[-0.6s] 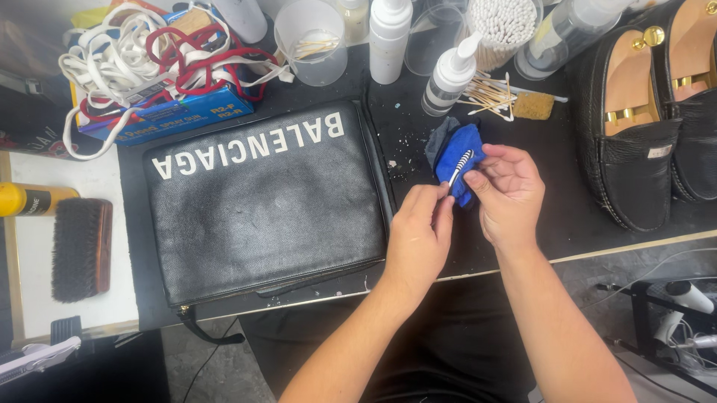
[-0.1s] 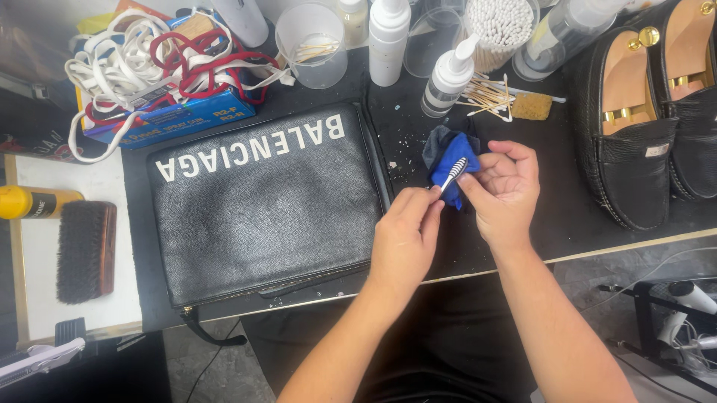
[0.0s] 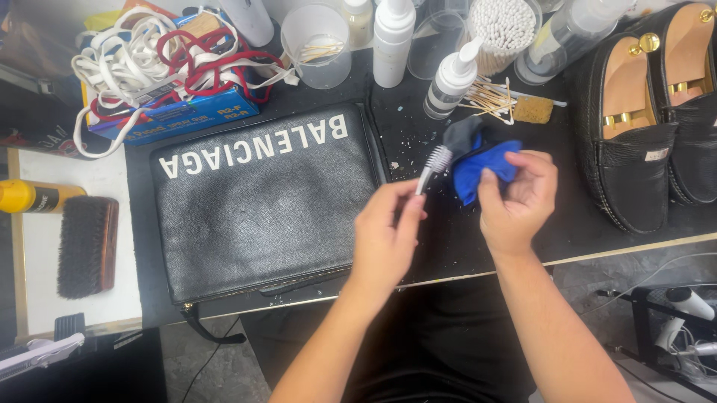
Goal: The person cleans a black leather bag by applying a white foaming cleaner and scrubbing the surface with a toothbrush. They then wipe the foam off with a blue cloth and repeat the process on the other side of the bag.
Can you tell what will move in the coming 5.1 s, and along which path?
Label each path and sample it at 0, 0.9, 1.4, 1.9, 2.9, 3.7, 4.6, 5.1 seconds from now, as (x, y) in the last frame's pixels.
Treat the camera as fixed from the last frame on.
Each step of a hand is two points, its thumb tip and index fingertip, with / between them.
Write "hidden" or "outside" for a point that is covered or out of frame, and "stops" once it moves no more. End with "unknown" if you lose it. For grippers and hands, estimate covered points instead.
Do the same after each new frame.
white and pink toothbrush: (420, 188) (323, 235) (287, 163) (269, 165) (160, 292) (266, 214) (138, 219) (126, 213)
blue and grey cloth: (479, 163) (514, 137) stops
black leather Balenciaga bag: (269, 205) (269, 205) (275, 201) (257, 199) (266, 205) (270, 209) (285, 212) (281, 211)
clear foam pump bottle with white top: (451, 81) (451, 81) (451, 81) (451, 81) (451, 81) (451, 81) (375, 136) (361, 140)
left hand: (417, 200)/(418, 183) (329, 230)/(345, 231) (308, 143)/(301, 145) (286, 146)/(278, 147) (186, 273)/(171, 282) (265, 186)/(285, 196) (153, 198)/(139, 180) (146, 201)/(128, 183)
right hand: (476, 169)/(503, 149) (462, 176)/(478, 150) (332, 153)/(328, 94) (341, 147)/(333, 110) (338, 115)/(337, 88) (408, 152)/(443, 114) (373, 156)/(350, 97) (359, 158)/(334, 124)

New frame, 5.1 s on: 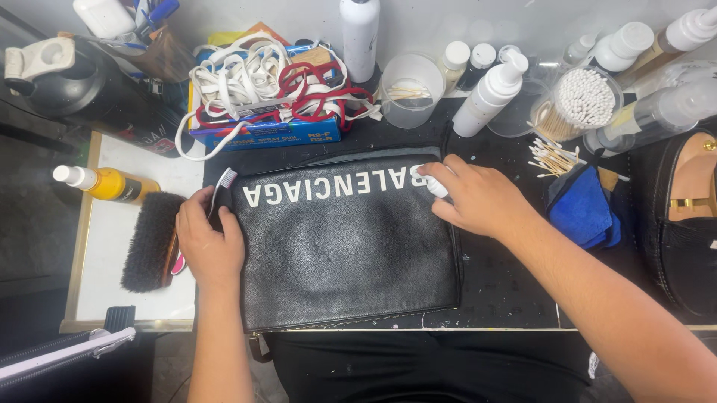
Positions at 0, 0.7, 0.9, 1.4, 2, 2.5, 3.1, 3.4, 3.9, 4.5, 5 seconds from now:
clear foam pump bottle with white top: (440, 188) (448, 184) (449, 182) (453, 215) (461, 253) (470, 284) (474, 301) (486, 269) (419, 187) (416, 191) (418, 219)
right hand: (438, 205)/(421, 170) (449, 201)/(426, 161) (451, 198)/(430, 159) (458, 231)/(429, 196) (470, 276)/(427, 240) (481, 305)/(434, 273) (481, 320)/(434, 290) (486, 290)/(446, 250) (432, 203)/(387, 171) (429, 209)/(384, 177) (433, 239)/(380, 209)

